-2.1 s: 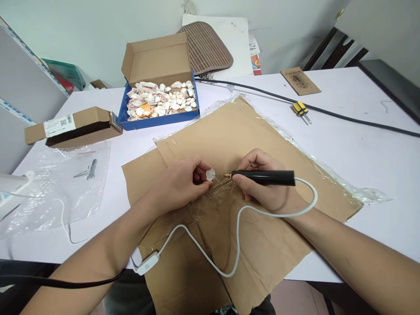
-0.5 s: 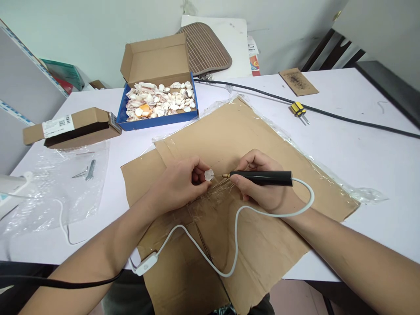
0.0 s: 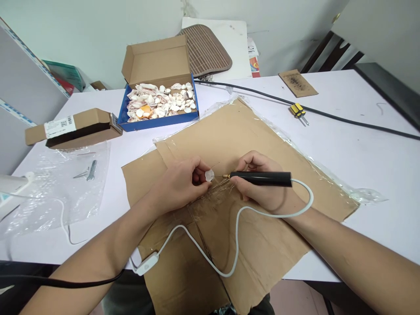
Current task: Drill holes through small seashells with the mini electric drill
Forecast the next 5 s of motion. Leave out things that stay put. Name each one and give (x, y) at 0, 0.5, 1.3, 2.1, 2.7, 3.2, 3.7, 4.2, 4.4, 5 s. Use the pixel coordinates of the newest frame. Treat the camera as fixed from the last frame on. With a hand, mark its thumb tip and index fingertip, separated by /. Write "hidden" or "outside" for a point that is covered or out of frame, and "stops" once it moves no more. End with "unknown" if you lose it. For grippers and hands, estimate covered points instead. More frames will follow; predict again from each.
small white seashell: (209, 176) (210, 175) (209, 175) (209, 175) (210, 170) (208, 163) (209, 171) (206, 172) (206, 172) (207, 166)
black mini electric drill: (261, 179) (261, 177) (261, 177) (262, 178) (288, 177) (290, 176) (274, 173) (272, 172) (269, 172) (271, 167)
left hand: (209, 184)/(208, 175) (209, 184)/(207, 176) (209, 183)/(208, 176) (209, 183)/(208, 176) (210, 176)/(210, 168) (206, 169)/(208, 158) (210, 177)/(207, 170) (203, 177)/(209, 169) (203, 178)/(209, 167) (206, 162)/(202, 165)
right hand: (227, 179)/(241, 174) (226, 177)/(242, 174) (227, 176)/(242, 173) (229, 176)/(243, 174) (251, 172)/(257, 162) (255, 169)/(258, 157) (238, 168)/(244, 151) (240, 164)/(242, 154) (238, 164)/(240, 154) (248, 155)/(238, 148)

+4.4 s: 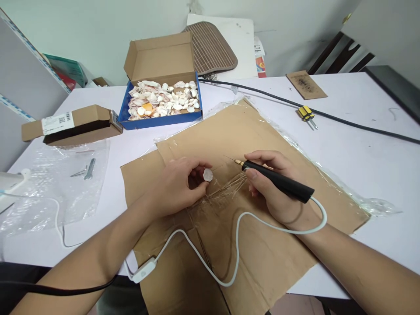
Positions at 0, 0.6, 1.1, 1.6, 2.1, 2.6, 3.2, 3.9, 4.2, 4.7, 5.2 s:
black mini electric drill: (277, 179) (279, 174) (283, 182) (278, 188) (271, 199) (263, 200) (261, 199) stops
left hand: (205, 182)/(212, 170) (208, 166)/(204, 168) (207, 169)/(191, 187) (206, 172)/(200, 183) (207, 173)/(197, 187) stops
right hand: (243, 169)/(245, 159) (255, 161)/(243, 152) (251, 168)/(244, 157) (235, 182)/(242, 170) (234, 189)/(242, 183) (231, 192)/(238, 187) stops

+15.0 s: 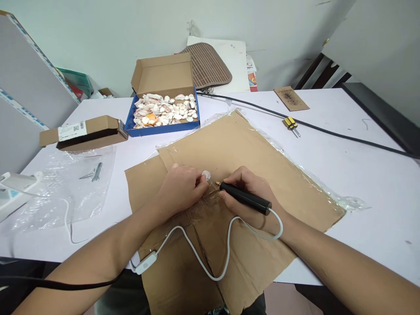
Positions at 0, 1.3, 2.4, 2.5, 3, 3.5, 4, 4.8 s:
small white seashell: (206, 176) (206, 176) (207, 175) (206, 176) (206, 175) (206, 175) (207, 175) (199, 162)
black mini electric drill: (245, 196) (245, 197) (245, 198) (245, 198) (244, 198) (244, 198) (247, 198) (279, 188)
left hand: (203, 178)/(193, 188) (203, 178)/(193, 189) (204, 176)/(193, 188) (204, 176)/(193, 188) (204, 177)/(193, 188) (203, 177)/(193, 188) (204, 176)/(193, 187) (195, 163)/(188, 181)
right hand: (223, 193)/(227, 190) (222, 193)/(229, 190) (222, 193)/(228, 189) (222, 193)/(229, 190) (223, 193)/(228, 189) (222, 192)/(228, 189) (223, 193)/(228, 189) (245, 184)/(252, 171)

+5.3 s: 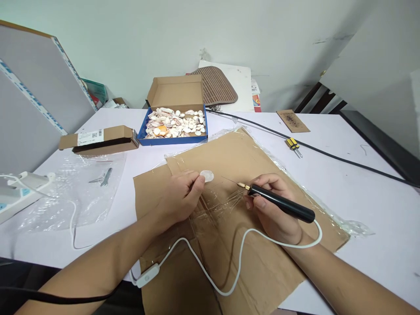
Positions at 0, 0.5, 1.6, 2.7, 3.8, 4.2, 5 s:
small white seashell: (207, 176) (209, 181) (208, 184) (208, 184) (202, 173) (211, 161) (210, 163)
black mini electric drill: (280, 202) (276, 196) (269, 171) (260, 169) (273, 171) (271, 171) (267, 171)
white cable with inline switch: (148, 276) (148, 276) (148, 248) (158, 231) (158, 230) (158, 230) hidden
left hand: (203, 176)/(193, 192) (207, 179)/(202, 192) (152, 258)/(155, 241) (158, 222)/(168, 215) (209, 180)/(202, 169) (212, 164)/(216, 154) (219, 170)/(211, 156)
right hand: (254, 197)/(257, 187) (249, 190)/(255, 183) (245, 175)/(248, 170) (240, 170)/(241, 166) (254, 168)/(252, 169) (250, 167)/(251, 167) (243, 164)/(247, 162)

